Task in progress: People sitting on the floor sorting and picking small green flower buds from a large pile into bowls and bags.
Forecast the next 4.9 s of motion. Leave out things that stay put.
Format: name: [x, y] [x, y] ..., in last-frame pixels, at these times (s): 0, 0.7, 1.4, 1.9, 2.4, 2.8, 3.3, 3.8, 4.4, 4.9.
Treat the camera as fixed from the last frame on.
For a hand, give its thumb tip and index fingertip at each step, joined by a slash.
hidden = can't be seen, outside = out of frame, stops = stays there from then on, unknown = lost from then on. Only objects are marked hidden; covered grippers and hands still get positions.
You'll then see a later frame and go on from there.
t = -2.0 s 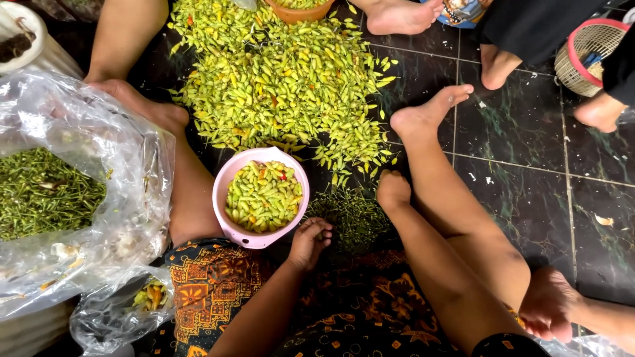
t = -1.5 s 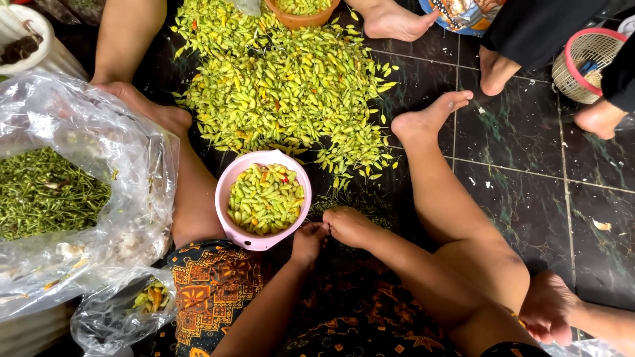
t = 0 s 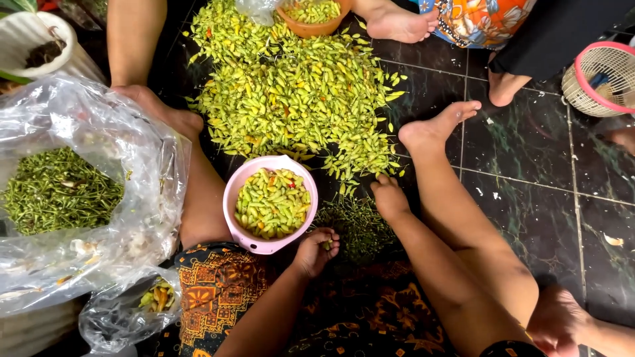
pink plastic bowl: [270, 204] [270, 204] [270, 204] [270, 204] [270, 204] [270, 204] [265, 177] [272, 186] stops
left hand: [330, 235]/[332, 230] [340, 231]/[337, 228] [310, 223]/[311, 211] [345, 242]/[341, 238] [311, 230]/[311, 220] [306, 254]/[291, 216] [302, 219]/[283, 179] [195, 273]/[141, 259] outside/[136, 345] outside
right hand: [378, 195]/[375, 188] [338, 217]/[338, 222] [364, 200]/[361, 200] [345, 232]/[343, 235] [349, 224]/[346, 224] [354, 219]/[351, 211] [407, 210]/[403, 199] [463, 240]/[459, 224] [460, 257]/[455, 239] [456, 252]/[452, 235]

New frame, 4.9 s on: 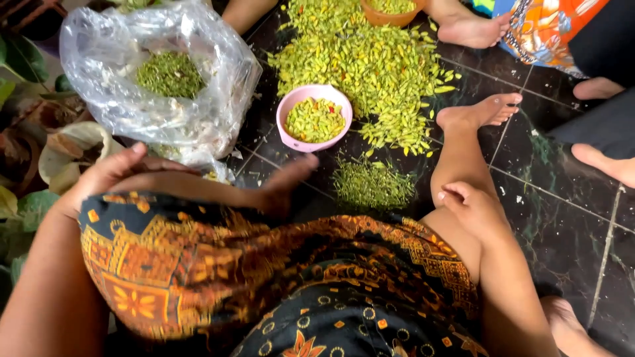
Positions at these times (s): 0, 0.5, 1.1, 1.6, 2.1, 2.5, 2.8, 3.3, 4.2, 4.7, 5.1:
left hand: [143, 148]/[186, 173] [260, 120]/[281, 147] [225, 98]/[240, 95] [327, 165]/[334, 154] [329, 173]/[329, 156] [321, 166]/[321, 162] [315, 171]/[316, 167] [318, 182]/[318, 171] [338, 240]/[343, 241] [347, 190]/[350, 189] [339, 187]/[344, 190]
right hand: [443, 198]/[446, 189] [444, 202]/[448, 196] [431, 193]/[437, 196] [363, 191]/[371, 182] [380, 183]/[386, 180] [381, 181]/[388, 176] [383, 181]/[389, 179] [388, 188]/[401, 186] [383, 185]/[386, 180] [349, 194]/[348, 190] [347, 195]/[347, 193]

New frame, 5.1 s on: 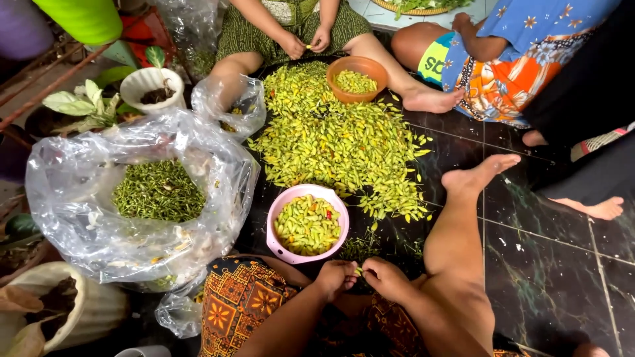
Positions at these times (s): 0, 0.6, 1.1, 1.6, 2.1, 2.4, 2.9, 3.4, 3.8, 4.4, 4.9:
small green chili: hidden hidden hidden hidden hidden hidden hidden [361, 268] [334, 228] hidden hidden
left hand: [353, 266]/[357, 267] [353, 266]/[352, 269] [349, 259]/[345, 260] [364, 268]/[360, 266] [327, 230]/[325, 224] [354, 263]/[358, 257] [366, 274]/[362, 268] [364, 273]/[361, 270] [340, 234]/[334, 226] [361, 250]/[364, 241] [370, 274]/[373, 266]
right hand: [367, 276]/[366, 274] [361, 270]/[361, 263] [368, 265]/[363, 257] [367, 266]/[367, 263] [372, 243]/[369, 237] [376, 246]/[376, 244] [371, 244]/[374, 238] [362, 260]/[364, 262] [389, 212]/[395, 206] [384, 214]/[388, 207] [396, 238]/[395, 232]

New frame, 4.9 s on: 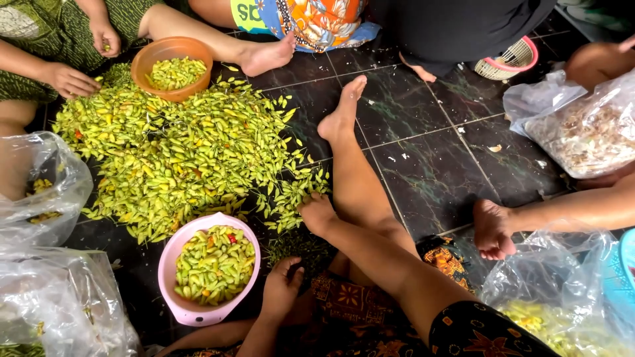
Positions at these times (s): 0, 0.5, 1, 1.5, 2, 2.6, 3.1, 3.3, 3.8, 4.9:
left hand: [301, 272]/[300, 261] [288, 259]/[292, 256] [300, 266]/[297, 262] [301, 278]/[302, 278] [293, 269]/[293, 271] [287, 269]/[289, 268] [297, 269]/[293, 267] [298, 270]/[295, 273] [292, 276]/[296, 274] [299, 273]/[297, 267]
right hand: [310, 214]/[306, 209] [292, 253]/[292, 251] [300, 257]/[301, 255] [296, 249]/[297, 248] [294, 243]/[296, 242] [299, 242]/[298, 241] [293, 248]/[294, 248] [292, 265]/[291, 269] [290, 259]/[296, 265] [294, 240]/[295, 237]

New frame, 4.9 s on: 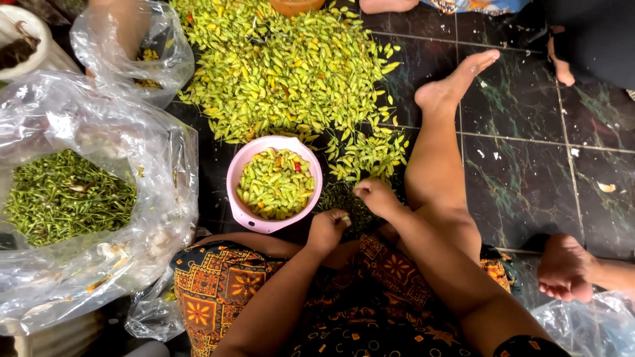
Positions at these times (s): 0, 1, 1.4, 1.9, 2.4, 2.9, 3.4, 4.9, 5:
left hand: [349, 221]/[349, 216] [343, 203]/[347, 212] [344, 207]/[346, 208] [349, 210]/[343, 203] [345, 208]/[340, 206] [319, 193]/[319, 192] [352, 218]/[350, 207] [341, 213]/[342, 216] [342, 212]/[342, 214]
right hand: [356, 190]/[356, 188] [352, 204]/[351, 205] [379, 186]/[378, 177] [347, 204]/[348, 204] [352, 217]/[351, 220] [359, 197]/[353, 191] [364, 189]/[362, 185] [374, 188]/[370, 179] [376, 187]/[374, 180]

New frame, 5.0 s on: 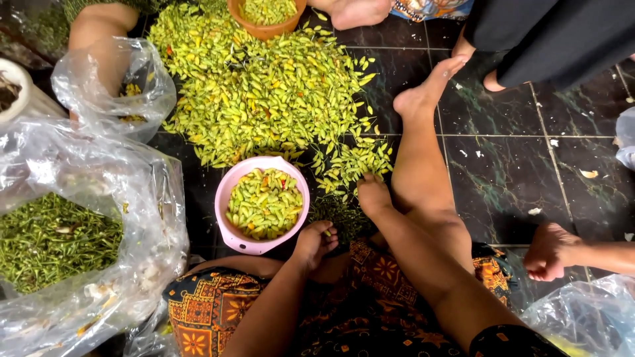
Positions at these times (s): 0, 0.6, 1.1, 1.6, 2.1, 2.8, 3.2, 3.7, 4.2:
small green chili: hidden hidden hidden [337, 210] [319, 209] hidden hidden hidden hidden
left hand: [330, 221]/[331, 224] [332, 220]/[333, 222] [299, 202]/[297, 194] [339, 216]/[331, 207] [315, 203]/[314, 203] [316, 207]/[312, 199] [324, 211]/[319, 210] [323, 214]/[321, 206] [329, 211]/[330, 213]
right hand: [363, 194]/[360, 187] [342, 226]/[340, 227] [378, 197]/[382, 203] [346, 215]/[342, 208] [336, 225]/[334, 227] [354, 189]/[354, 184] [331, 216]/[330, 220] [369, 196]/[374, 194] [336, 218]/[335, 223]

